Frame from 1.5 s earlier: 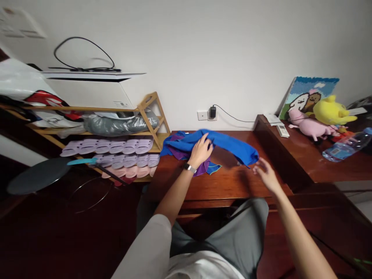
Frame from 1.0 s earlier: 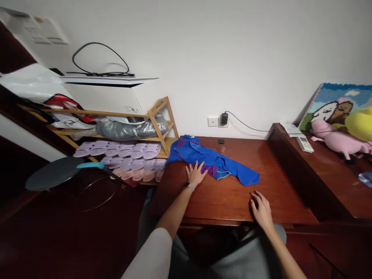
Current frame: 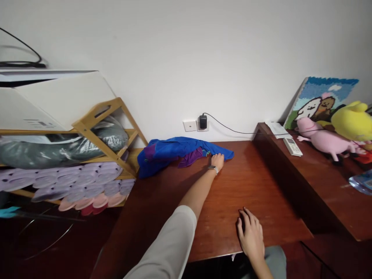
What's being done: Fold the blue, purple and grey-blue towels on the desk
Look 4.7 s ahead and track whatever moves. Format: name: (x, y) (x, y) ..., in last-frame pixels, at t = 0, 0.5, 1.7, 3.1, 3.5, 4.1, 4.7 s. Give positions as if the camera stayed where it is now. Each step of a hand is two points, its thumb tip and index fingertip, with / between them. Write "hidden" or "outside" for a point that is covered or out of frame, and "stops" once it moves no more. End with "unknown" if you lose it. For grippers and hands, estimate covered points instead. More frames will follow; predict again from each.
blue towel: (183, 146) (191, 147) (162, 245) (225, 269) (217, 255) (203, 205) (203, 210)
left hand: (224, 159)/(225, 157) (209, 101)/(208, 100) (25, 136)/(70, 130) (45, 250)/(63, 236) (116, 207)/(114, 203) (163, 213)/(166, 200) (151, 219)/(149, 205)
right hand: (239, 218)/(239, 210) (241, 219)/(240, 210) (314, 211)/(295, 192) unknown

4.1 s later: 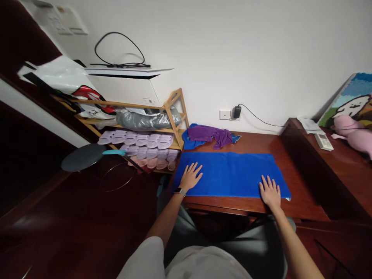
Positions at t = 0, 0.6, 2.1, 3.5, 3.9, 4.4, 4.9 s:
blue towel: (230, 175) (230, 179) (230, 182) stops
left hand: (201, 174)/(202, 166) (192, 176)/(190, 167) (190, 180)/(187, 171) (191, 159)/(190, 153) (216, 164)/(216, 157) (198, 163)/(197, 157) (197, 163)/(196, 157)
right hand: (261, 185)/(263, 177) (264, 190)/(266, 181) (252, 191)/(254, 182) (269, 168)/(273, 163) (242, 166)/(244, 159) (258, 169)/(262, 164) (260, 170)/(265, 165)

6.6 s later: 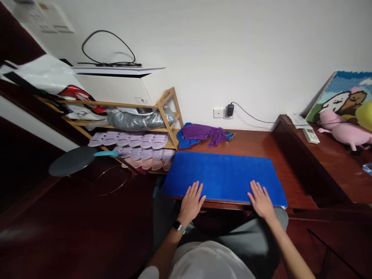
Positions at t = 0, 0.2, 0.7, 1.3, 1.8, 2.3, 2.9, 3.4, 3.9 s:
left hand: (205, 196)/(203, 184) (190, 199)/(186, 188) (217, 184)/(218, 174) (178, 189)/(172, 179) (172, 192)/(168, 182) (173, 192)/(169, 182) (211, 166)/(212, 160) (192, 162)/(190, 155) (187, 161)/(185, 154)
right hand: (248, 194)/(250, 182) (268, 196)/(270, 185) (221, 187)/(221, 176) (267, 194)/(272, 185) (271, 197)/(275, 187) (271, 199)/(272, 188) (227, 167)/(228, 160) (240, 164)/(244, 158) (259, 164)/(266, 161)

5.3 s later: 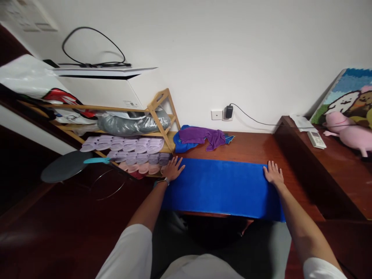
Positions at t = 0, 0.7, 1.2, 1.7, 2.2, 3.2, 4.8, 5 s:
left hand: (184, 165)/(181, 158) (189, 164)/(187, 156) (186, 163)/(183, 156) (216, 175)/(217, 166) (181, 170)/(178, 162) (185, 183)/(182, 172) (201, 167)/(200, 158) (265, 205)/(263, 200)
right hand: (264, 166)/(270, 161) (248, 167)/(252, 161) (264, 167)/(270, 163) (222, 173)/(224, 165) (269, 176)/(274, 170) (269, 187)/(273, 179) (265, 167)/(270, 162) (267, 166)/(270, 162)

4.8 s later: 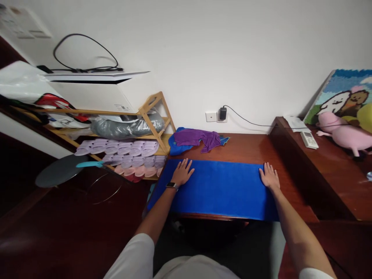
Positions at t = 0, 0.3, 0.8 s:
left hand: (195, 169)/(194, 160) (258, 207)/(257, 202) unknown

